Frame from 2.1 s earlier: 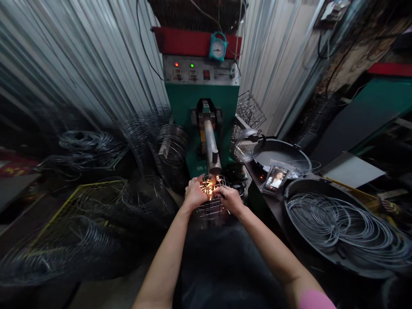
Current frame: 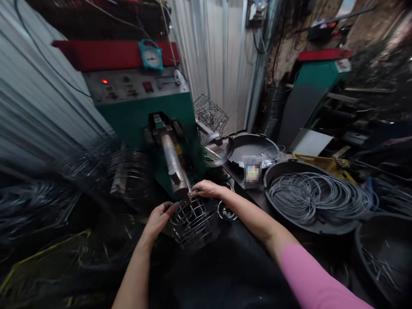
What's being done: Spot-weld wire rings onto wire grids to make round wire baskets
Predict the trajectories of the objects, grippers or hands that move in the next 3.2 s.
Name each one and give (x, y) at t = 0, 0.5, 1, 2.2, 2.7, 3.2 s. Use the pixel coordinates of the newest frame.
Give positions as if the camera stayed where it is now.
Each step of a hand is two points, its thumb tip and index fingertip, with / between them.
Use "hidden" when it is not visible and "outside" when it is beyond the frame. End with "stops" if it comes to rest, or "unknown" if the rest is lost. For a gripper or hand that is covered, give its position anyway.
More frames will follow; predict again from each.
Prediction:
round wire basket: (191, 221) (195, 218) (194, 219) (195, 238) (191, 251) (196, 258)
left hand: (180, 204)/(178, 210) (173, 197)/(174, 200) (172, 232)/(174, 229) (100, 243)/(109, 238) (111, 249)/(122, 246) (117, 248)/(127, 247)

